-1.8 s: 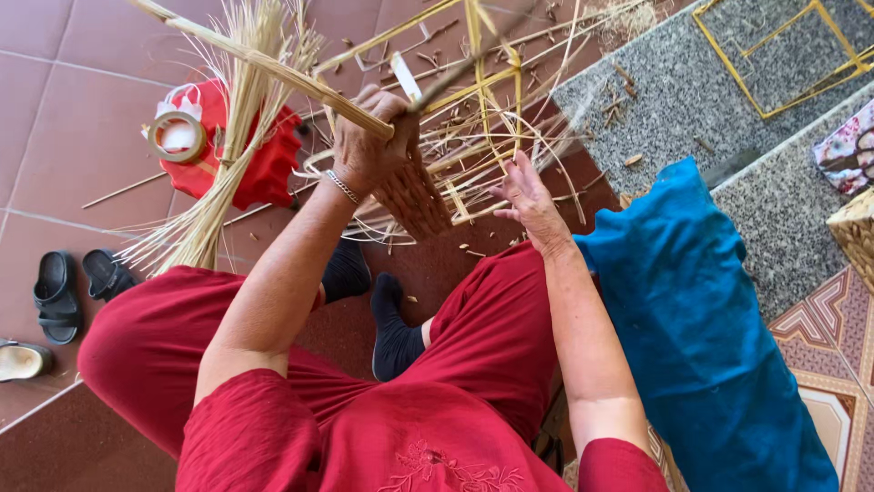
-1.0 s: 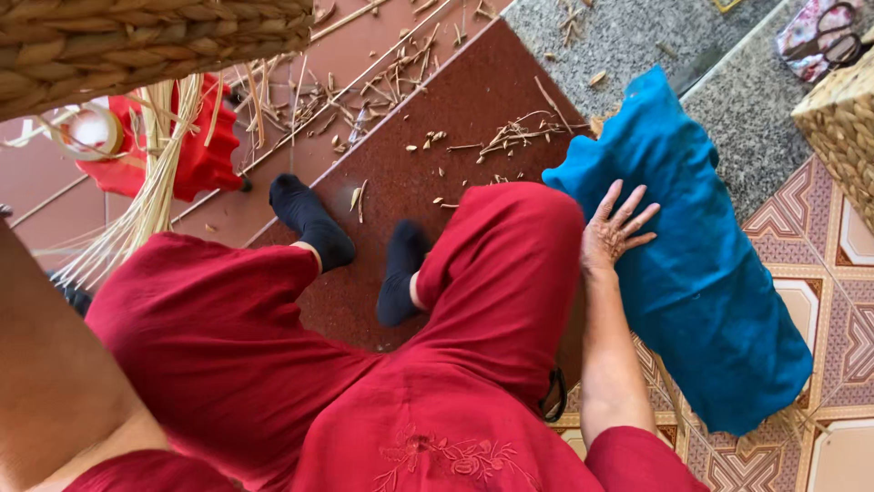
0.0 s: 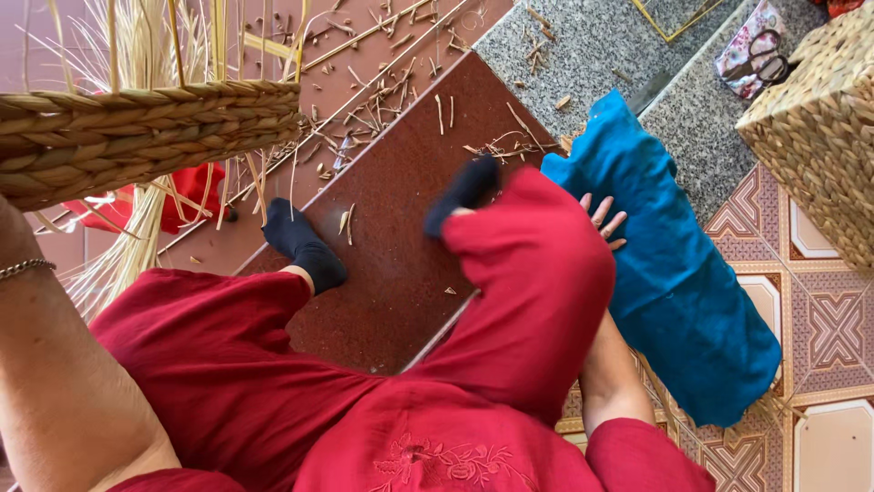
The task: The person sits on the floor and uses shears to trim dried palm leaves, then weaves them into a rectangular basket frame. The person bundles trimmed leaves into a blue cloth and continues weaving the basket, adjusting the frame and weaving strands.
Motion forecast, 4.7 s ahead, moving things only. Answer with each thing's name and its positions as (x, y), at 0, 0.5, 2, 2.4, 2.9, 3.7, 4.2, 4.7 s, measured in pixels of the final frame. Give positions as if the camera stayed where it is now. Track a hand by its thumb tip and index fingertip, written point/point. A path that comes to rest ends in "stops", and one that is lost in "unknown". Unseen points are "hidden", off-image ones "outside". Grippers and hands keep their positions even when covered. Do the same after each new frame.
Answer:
partly woven rectangular basket frame: (157, 102) (134, 87) (268, 136) (267, 147) (250, 170) (276, 167) (297, 160) (299, 163)
left hand: outside/(8, 50) outside (213, 152)/(213, 154) (265, 194)/(273, 190) (298, 232)/(289, 220) (268, 195)/(273, 172) (296, 182)/(294, 168) (297, 176)/(287, 179)
right hand: (552, 221)/(587, 193) (553, 218)/(593, 191) (298, 212)/(285, 171) (332, 205)/(329, 201) (276, 186)/(275, 182) (304, 183)/(308, 183) (309, 181)/(317, 176) (314, 193)/(321, 189)

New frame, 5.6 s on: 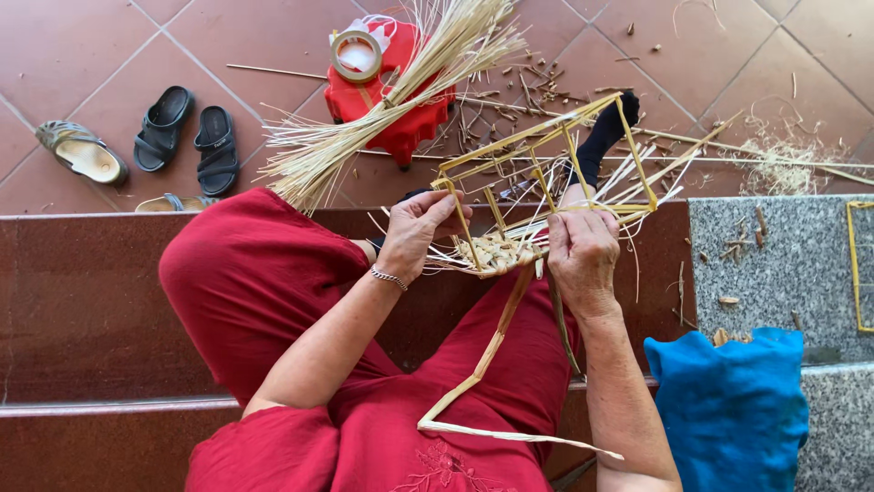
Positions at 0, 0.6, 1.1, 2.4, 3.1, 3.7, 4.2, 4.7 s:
partly woven rectangular basket frame: (535, 191) (536, 192) (539, 197) (547, 193) (548, 184) (516, 167) (484, 186) (484, 218)
left hand: (449, 196)/(461, 198) (438, 153)/(438, 171) (456, 176)/(455, 162) (468, 217)/(471, 217) (449, 188)/(472, 215) (436, 156)/(448, 167) (401, 159)/(409, 157) (407, 181)/(417, 183)
right hand: (553, 216)/(557, 222) (556, 223)/(558, 223) (512, 227)/(524, 214) (467, 240)/(480, 238) (654, 198)/(672, 180) (630, 192)/(611, 194) (561, 233)/(562, 238) (582, 206)/(564, 225)

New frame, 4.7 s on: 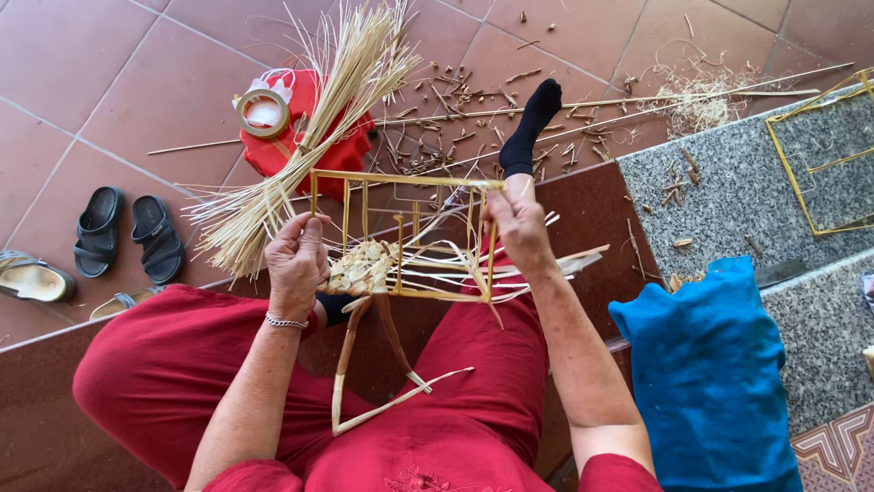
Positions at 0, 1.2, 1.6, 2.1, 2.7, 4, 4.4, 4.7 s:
partly woven rectangular basket frame: (403, 235) (414, 238) (419, 237) (422, 243) (423, 251) stops
left hand: (315, 222)/(326, 221) (320, 220)/(330, 241) (330, 225)/(340, 243) (350, 227)/(323, 194) (409, 194)/(406, 195) (399, 151)/(397, 175) (370, 194)/(368, 193) (373, 198)/(372, 188)
right hand: (493, 197)/(484, 219) (489, 266)/(515, 258) (411, 259)/(419, 264) (419, 244)/(426, 262) (482, 197)/(483, 183) (477, 196)/(476, 200) stops

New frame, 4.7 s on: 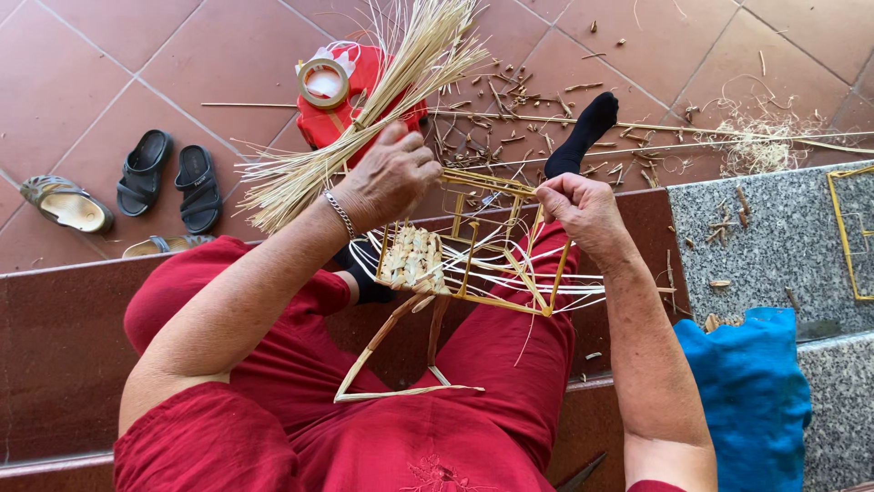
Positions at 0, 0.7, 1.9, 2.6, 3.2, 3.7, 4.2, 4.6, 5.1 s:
partly woven rectangular basket frame: (471, 239) (468, 239) (435, 208) (452, 167) (434, 202) (435, 201) (453, 204) (458, 209) (455, 201)
left hand: (431, 177)/(432, 168) (442, 181)/(438, 177) (489, 157)/(449, 163) (244, 68)/(240, 96) (318, 134)/(324, 140) (319, 137)/(303, 120) (374, 162)/(383, 165) (419, 184)/(444, 181) (377, 269)/(374, 231)
right hand: (539, 192)/(533, 197) (538, 193)/(536, 191) (610, 173)/(593, 171) (656, 176)/(628, 155) (569, 191)/(565, 175) (552, 174)/(550, 156) (570, 194)/(562, 178) (575, 200)/(565, 185) (575, 192)/(566, 178)

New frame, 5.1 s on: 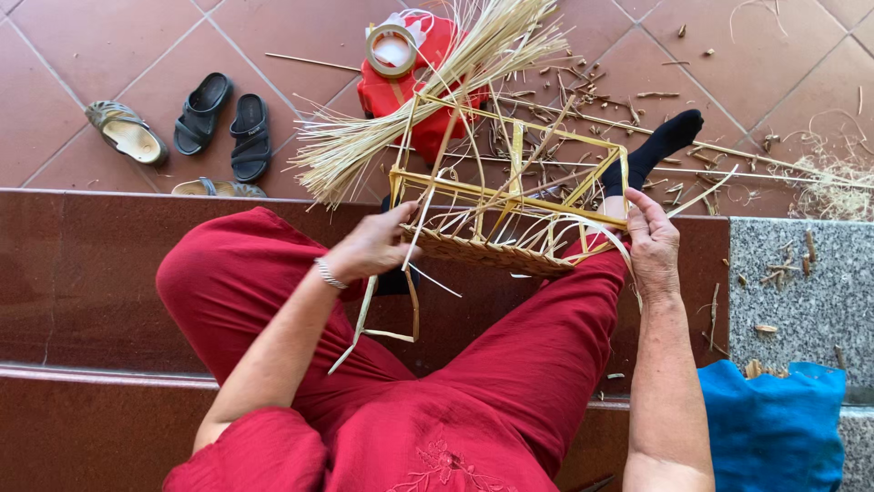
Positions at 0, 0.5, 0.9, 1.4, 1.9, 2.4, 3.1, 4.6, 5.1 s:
left hand: (413, 248)/(417, 209) (467, 233)/(466, 176) (415, 249)/(421, 234) (278, 156)/(161, 124) (387, 179)/(387, 168) (405, 184)/(414, 183) (405, 187)/(397, 194) (468, 204)/(478, 190) (480, 190)/(480, 183)
right hand: (632, 208)/(626, 191) (635, 213)/(628, 196) (633, 212)/(628, 195) (641, 215)/(636, 197) (640, 211)/(634, 195) (640, 211)/(635, 195) (645, 211)/(661, 190) (487, 221)/(496, 206) (498, 195)/(499, 186)

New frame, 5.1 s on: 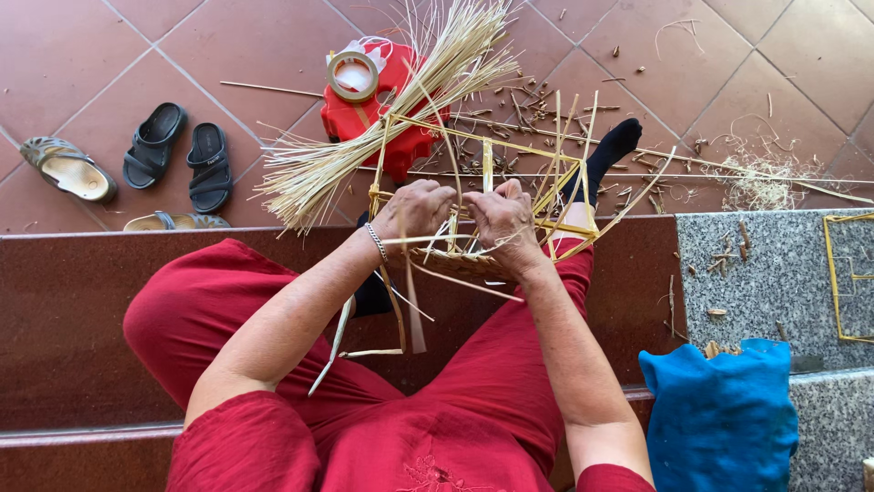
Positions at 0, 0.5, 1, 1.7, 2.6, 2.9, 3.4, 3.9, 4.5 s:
partly woven rectangular basket frame: (481, 198) (481, 197) (478, 198) (481, 202) (474, 200) (471, 198) (465, 201) stops
left hand: (448, 204)/(447, 197) (441, 209)/(444, 201) (448, 210)/(435, 209) (404, 190)/(404, 198) (397, 143)/(396, 117) (543, 356)/(562, 344) (502, 218)/(497, 221) (498, 212)/(510, 211) (514, 224)/(509, 226)
right hand: (466, 207)/(466, 199) (470, 208)/(467, 201) (465, 216)/(468, 212) (470, 214)/(471, 211) (536, 231)/(540, 204) (532, 220)/(537, 208) (568, 239)/(604, 213) (560, 234)/(564, 223) (562, 236)/(587, 224)

